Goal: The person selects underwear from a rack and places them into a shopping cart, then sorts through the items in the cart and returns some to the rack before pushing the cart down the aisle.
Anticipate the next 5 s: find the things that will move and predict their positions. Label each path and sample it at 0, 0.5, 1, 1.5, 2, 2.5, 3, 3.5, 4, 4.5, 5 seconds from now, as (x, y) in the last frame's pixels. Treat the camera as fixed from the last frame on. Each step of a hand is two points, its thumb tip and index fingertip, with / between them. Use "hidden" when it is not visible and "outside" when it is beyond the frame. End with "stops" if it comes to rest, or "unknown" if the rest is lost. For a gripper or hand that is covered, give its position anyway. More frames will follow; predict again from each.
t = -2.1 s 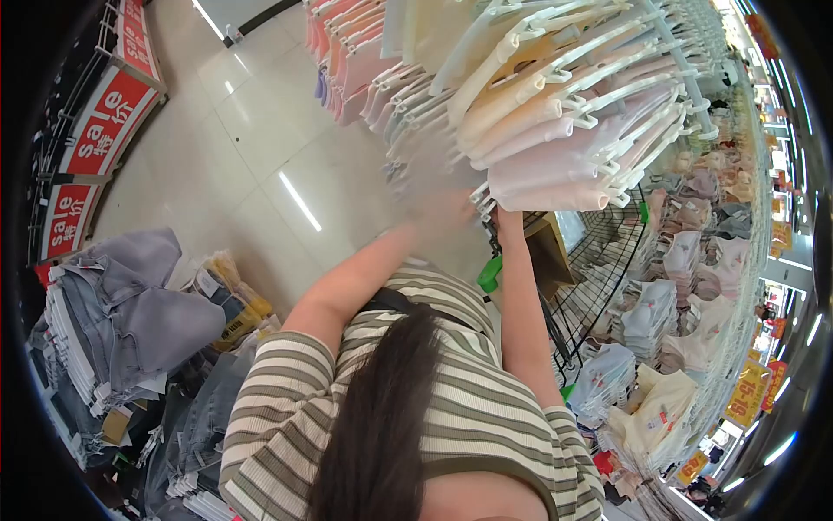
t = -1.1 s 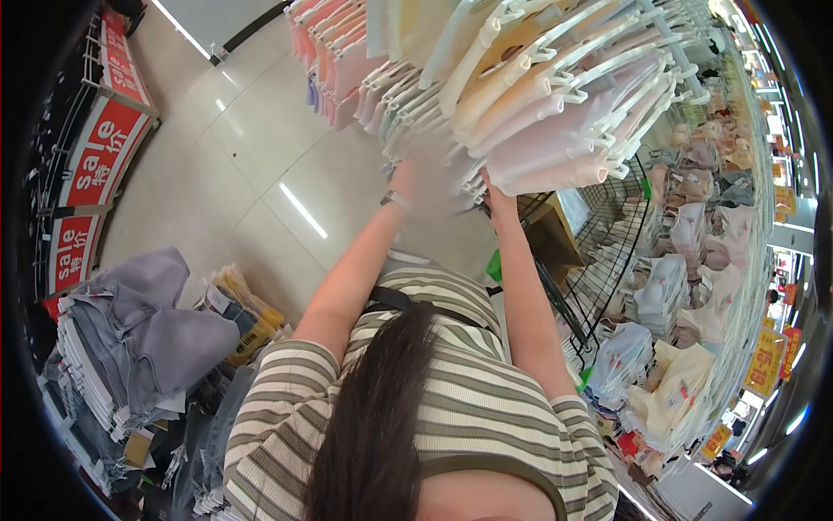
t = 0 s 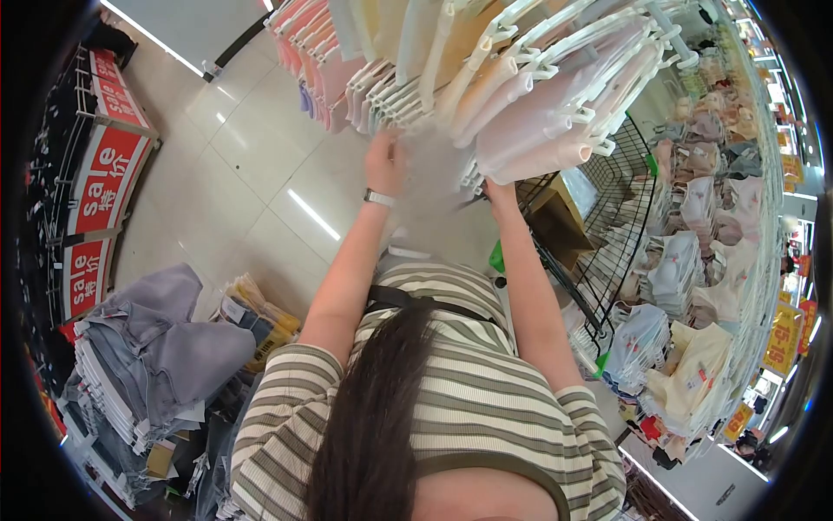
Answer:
bunch of lavender and pastel underwear on hangers: hidden hidden hidden hidden hidden hidden (497, 142) (517, 141) (547, 157) (586, 169) (644, 183)
left hand: (397, 142)/(399, 133) (404, 149)/(403, 137) (417, 162)/(406, 149) (425, 165)/(413, 140) (450, 148)/(447, 132) (451, 131)/(451, 118) (436, 117)/(435, 111) (472, 127)/(471, 123) (522, 183)/(520, 178) (559, 199)/(558, 181) (602, 202)/(606, 182)
right hand: (482, 162)/(487, 155) (479, 163)/(483, 156) (489, 166)/(484, 161) (490, 161)/(485, 157) (498, 139)/(490, 133) (493, 136)/(481, 125) (509, 131)/(482, 121) (551, 128)/(525, 109) (552, 161)/(535, 153) (574, 175)/(567, 160) (638, 207)/(636, 183)

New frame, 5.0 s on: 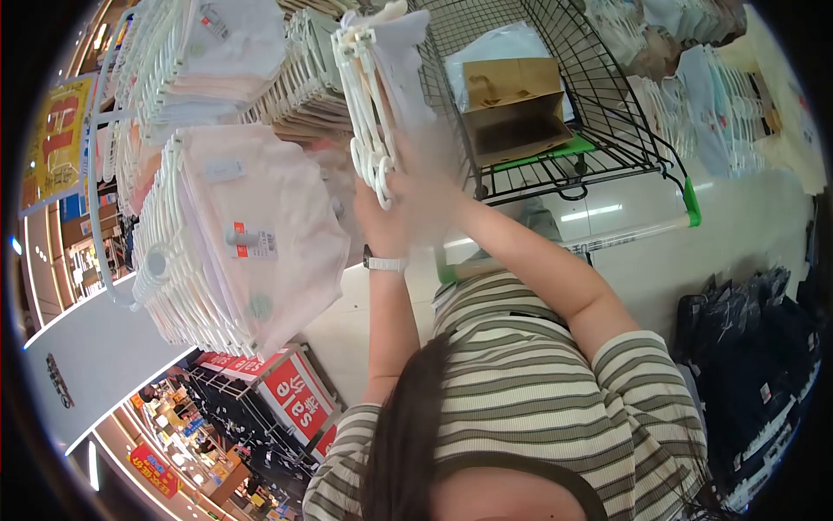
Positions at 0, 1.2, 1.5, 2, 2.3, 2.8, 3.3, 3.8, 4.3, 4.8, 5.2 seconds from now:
bunch of lavender and pastel underwear on hangers: (388, 98) (466, 102) (467, 87) (465, 77) (557, 111) (606, 84) (646, 125) (620, 122) (613, 131) stops
left hand: (398, 178)/(379, 158) (468, 134)/(462, 122) (466, 117)/(456, 106) (473, 130)/(465, 114) (526, 166)/(513, 141) (573, 150)/(562, 134) (594, 159)/(598, 150) (567, 151)/(566, 149) (550, 169)/(557, 161) (546, 164)/(549, 153) (527, 193)/(525, 173)
right hand: (377, 178)/(363, 144) (512, 206)/(509, 149) (522, 193)/(529, 131) (561, 168)/(559, 119) (577, 107)/(547, 101) (614, 85)/(592, 79) (651, 145)/(638, 129) (615, 160)/(612, 144) (611, 175)/(601, 161) (616, 164)/(620, 147) (645, 177)/(649, 159)

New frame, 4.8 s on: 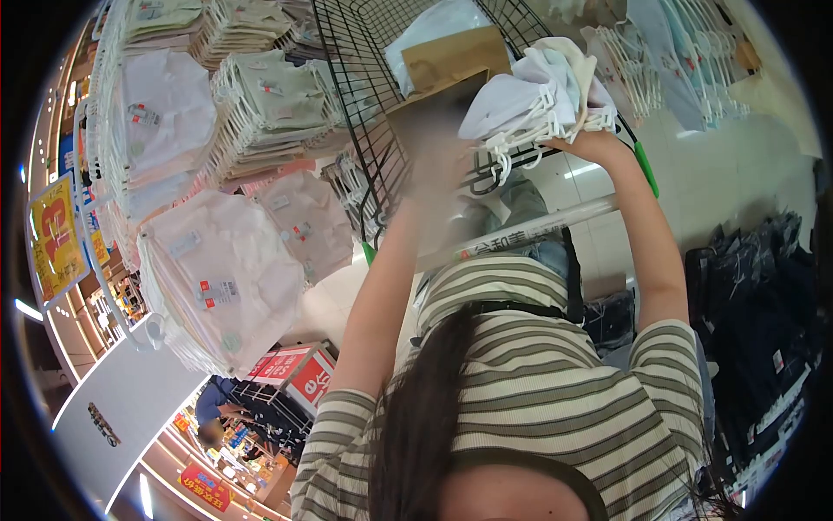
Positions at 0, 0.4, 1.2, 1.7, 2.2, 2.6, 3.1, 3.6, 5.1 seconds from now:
wire shopping cart with green corners: (456, 83) (456, 83) (446, 78) (450, 67) (451, 68) (450, 68) (449, 73) (452, 72) (459, 81)
bunch of lavender and pastel underwear on hangers: (540, 104) (537, 104) (534, 93) (528, 81) (523, 81) (524, 81) (524, 82) (522, 79) (542, 96)
left hand: (466, 159)/(470, 146) (435, 202)/(432, 181) (415, 190)/(416, 176) (409, 176)/(408, 161) (408, 179)/(406, 164) (407, 181)/(407, 165) (407, 180)/(407, 164) (410, 178)/(409, 166) (419, 180)/(416, 170)
right hand: (542, 145)/(554, 119) (580, 153)/(587, 129) (573, 136)/(577, 105) (552, 132)/(553, 97) (541, 117)/(534, 99) (561, 72)/(545, 65) (574, 62)/(556, 57) (559, 80)/(552, 49) (580, 150)/(576, 110)

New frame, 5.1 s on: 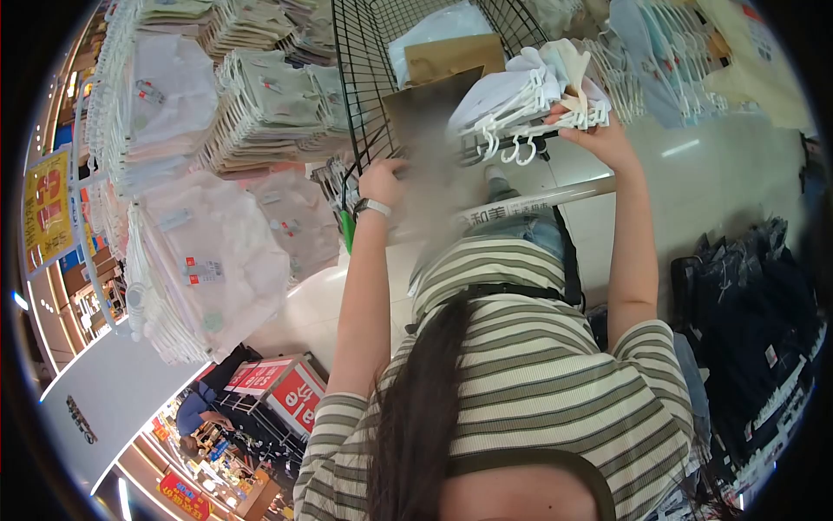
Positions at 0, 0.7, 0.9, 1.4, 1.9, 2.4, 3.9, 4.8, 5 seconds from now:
wire shopping cart with green corners: (450, 81) (436, 90) (428, 92) (418, 90) (412, 84) (406, 67) outside outside outside
left hand: (409, 173)/(406, 164) (406, 177)/(405, 167) (406, 182)/(407, 166) (401, 189)/(402, 173) (397, 193)/(391, 178) (379, 172)/(382, 160) (356, 44)/(357, 37) outside outside
right hand: (562, 135)/(558, 100) (562, 116)/(569, 113) (579, 143)/(588, 128) (581, 163)/(591, 128) (557, 145)/(560, 125) (525, 129)/(529, 111) outside outside outside

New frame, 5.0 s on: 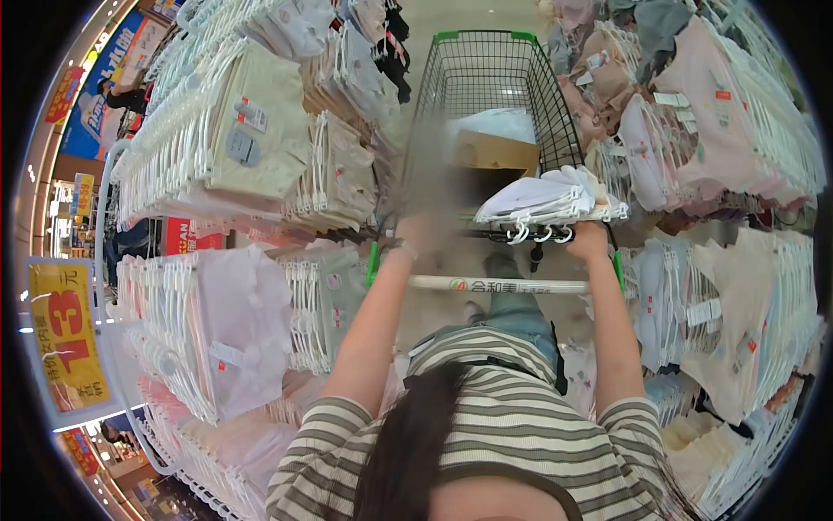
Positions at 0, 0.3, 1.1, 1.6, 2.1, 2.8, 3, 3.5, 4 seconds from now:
wire shopping cart with green corners: (488, 150) (489, 101) (484, 42) (475, 11) outside outside outside outside outside
left hand: (444, 237)/(440, 225) (450, 183)/(447, 169) (446, 118)/(441, 113) (443, 70)/(438, 69) (433, 39)/(431, 37) (443, 1)/(438, 2) outside outside outside
right hand: (567, 240)/(574, 234) (565, 190)/(572, 183) (559, 101)/(562, 98) (546, 61)/(547, 60) (526, 25)/(530, 24) outside outside outside outside

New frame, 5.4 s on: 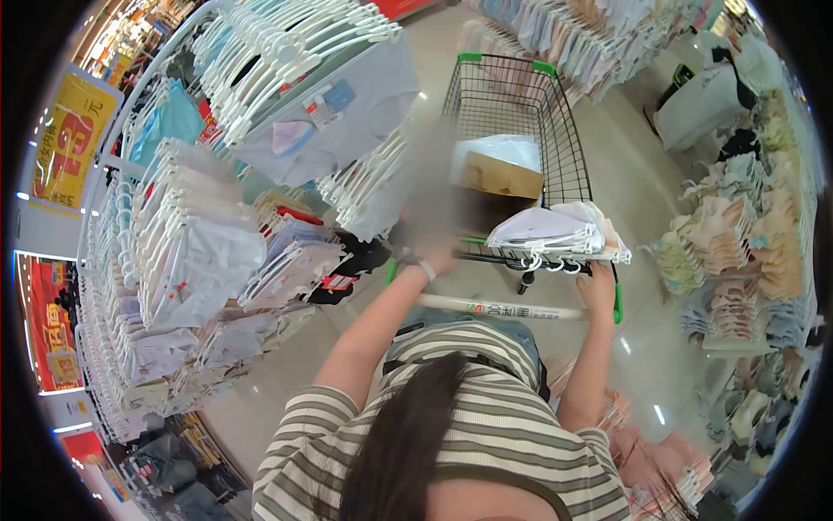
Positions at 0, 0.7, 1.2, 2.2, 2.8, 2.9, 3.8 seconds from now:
wire shopping cart with green corners: (508, 176) (476, 160) (451, 157) (479, 165) stops
bunch of pale white underwear on hangers: (397, 189) (397, 189) (384, 189) (414, 159) (489, 124) (494, 140) (465, 160)
left hand: (458, 259)/(456, 250) (452, 251)/(455, 247) (447, 236)/(442, 232) (455, 256)/(455, 249) (447, 249)/(445, 239) (441, 231)/(438, 224) (403, 218)/(402, 208)
right hand: (580, 279)/(589, 264) (423, 168)/(412, 169) (399, 175)/(400, 167) (424, 151)/(418, 149) (495, 120)/(485, 116) (486, 144)/(477, 141) (458, 171)/(454, 166)

